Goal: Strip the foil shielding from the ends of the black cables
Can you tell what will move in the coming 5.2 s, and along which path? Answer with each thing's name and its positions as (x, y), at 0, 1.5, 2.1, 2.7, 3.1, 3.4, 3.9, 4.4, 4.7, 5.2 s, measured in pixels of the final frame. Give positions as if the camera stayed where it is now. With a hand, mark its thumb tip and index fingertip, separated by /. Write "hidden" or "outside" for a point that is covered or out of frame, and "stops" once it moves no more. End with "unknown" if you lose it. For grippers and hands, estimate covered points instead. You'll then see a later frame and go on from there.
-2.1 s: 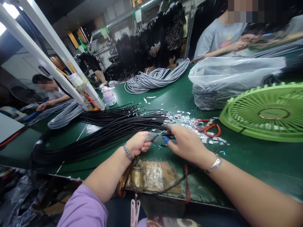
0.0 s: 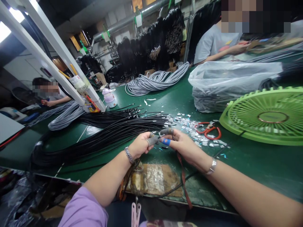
small snips with red strap: (176, 145) hidden hidden hidden (177, 145) (177, 144) (176, 142) (176, 140) (176, 141) (173, 140)
right hand: (160, 138)/(161, 134) (162, 137)/(165, 130) (162, 137)/(164, 132) (163, 136)/(166, 131) (164, 133)/(164, 129) (162, 135)/(164, 128) (160, 140)/(162, 128) (162, 137)/(163, 130) (163, 138)/(163, 133) (162, 142)/(157, 132)

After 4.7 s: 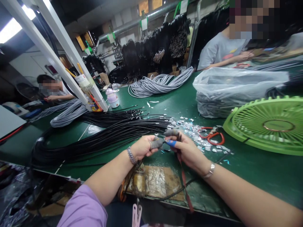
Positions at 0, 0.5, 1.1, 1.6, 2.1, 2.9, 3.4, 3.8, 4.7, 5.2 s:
black cable with foil-wrapped end: (163, 141) (162, 141) (162, 145) (161, 158) (162, 151) (137, 152) outside outside outside outside
small snips with red strap: (179, 144) (176, 142) hidden hidden hidden hidden hidden outside outside outside
left hand: (167, 140)/(160, 146) (164, 142)/(159, 145) (164, 148)/(159, 150) (166, 168)/(160, 163) (165, 159)/(158, 155) (139, 157)/(136, 155) outside outside outside outside
right hand: (166, 140)/(166, 135) (165, 144)/(161, 134) (163, 148)/(167, 152) (173, 170)/(177, 168) (165, 154)/(175, 159) (163, 142)/(170, 148) (158, 190)/(167, 188) (136, 224)/outside outside (142, 216)/outside

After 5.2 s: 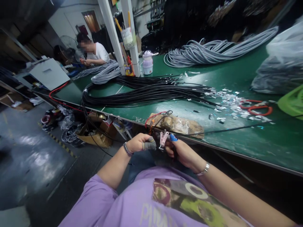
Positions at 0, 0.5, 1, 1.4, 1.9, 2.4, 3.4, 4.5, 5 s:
black cable with foil-wrapped end: (156, 148) (157, 146) (158, 145) (155, 148) (168, 114) (198, 95) (198, 99) (188, 96) (188, 96)
small snips with red strap: (173, 148) (169, 147) (170, 146) (177, 152) hidden hidden hidden (201, 103) (200, 104)
left hand: (157, 148)/(154, 148) (158, 147)/(155, 148) (160, 147)/(155, 149) (157, 148)/(151, 150) (171, 111)/(161, 120) (206, 91)/(192, 101) (202, 96)/(192, 107) (181, 98)/(183, 100) (179, 102)/(182, 103)
right hand: (168, 135)/(167, 147) (163, 134)/(164, 141) (167, 132)/(164, 140) (171, 140)/(168, 148) (190, 121)/(185, 118) (202, 94)/(200, 99) (199, 98)/(199, 102) (198, 93)/(193, 107) (197, 94)/(194, 107)

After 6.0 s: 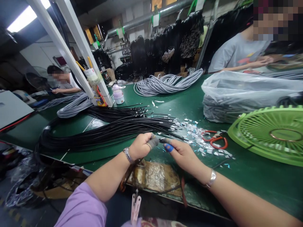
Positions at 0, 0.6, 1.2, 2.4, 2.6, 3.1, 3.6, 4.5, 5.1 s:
black cable with foil-wrapped end: (159, 141) (161, 143) (162, 147) (158, 140) (158, 139) (158, 140) (158, 141) (163, 144) (161, 143)
left hand: (161, 140)/(154, 145) (165, 144)/(159, 147) (163, 149)/(157, 152) (158, 142)/(155, 144) (158, 142)/(154, 143) (157, 142)/(155, 142) (163, 139)/(156, 143) (171, 149)/(161, 146) (165, 145)/(159, 149)
right hand: (164, 144)/(158, 146) (165, 143)/(168, 148) (165, 143)/(170, 150) (164, 143)/(158, 146) (163, 143)/(156, 145) (163, 144)/(155, 143) (164, 144)/(156, 144) (164, 143)/(164, 137) (167, 139)/(165, 137)

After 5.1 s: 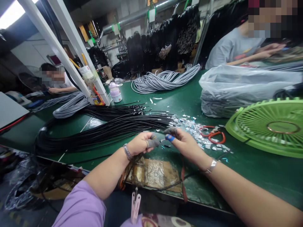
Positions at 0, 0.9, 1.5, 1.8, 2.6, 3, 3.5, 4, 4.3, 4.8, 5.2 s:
black cable with foil-wrapped end: (160, 141) (160, 140) (162, 138) (162, 138) (157, 138) (158, 139) (158, 140) (159, 142) (156, 135) (158, 138) (156, 135)
small snips with red strap: hidden hidden (177, 137) (176, 136) hidden hidden hidden hidden hidden hidden (168, 140)
left hand: (163, 142)/(157, 146) (162, 139)/(157, 143) (160, 142)/(158, 141) (159, 142)/(156, 143) (152, 142)/(152, 141) (152, 144)/(153, 143) (155, 143)/(153, 142) (158, 142)/(154, 145) (158, 135)/(153, 139) (159, 140)/(155, 143) (160, 136)/(154, 138)
right hand: (165, 136)/(164, 134) (172, 144)/(162, 143) (165, 135)/(163, 134) (164, 137)/(163, 134) (166, 139)/(162, 136) (168, 139)/(165, 139) (166, 138)/(165, 140) (164, 142)/(170, 146) (164, 144)/(167, 142) (164, 139)/(164, 142) (165, 135)/(165, 142)

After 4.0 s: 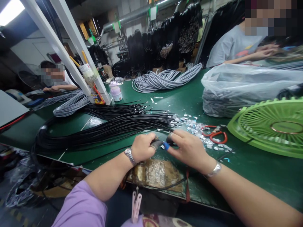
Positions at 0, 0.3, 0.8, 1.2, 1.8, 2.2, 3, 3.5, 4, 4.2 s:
black cable with foil-wrapped end: (160, 142) (157, 135) (159, 138) (157, 135) (157, 133) (158, 133) (160, 141) (161, 137) stops
small snips with red strap: hidden hidden hidden (169, 140) hidden hidden (172, 137) (175, 137) stops
left hand: (159, 142)/(155, 144) (159, 134)/(153, 139) (160, 139)/(156, 142) (161, 135)/(155, 137) (158, 136)/(154, 138) (160, 136)/(155, 138) (158, 143)/(155, 145) (162, 137)/(157, 143) (161, 139)/(156, 141) (163, 138)/(156, 143)
right hand: (165, 141)/(171, 145) (165, 143)/(168, 142) (165, 139)/(165, 141) (166, 135)/(165, 141) (166, 139)/(160, 135) (166, 138)/(161, 139) (162, 138)/(170, 145) (164, 138)/(163, 139) (165, 137)/(166, 139) (164, 139)/(166, 141)

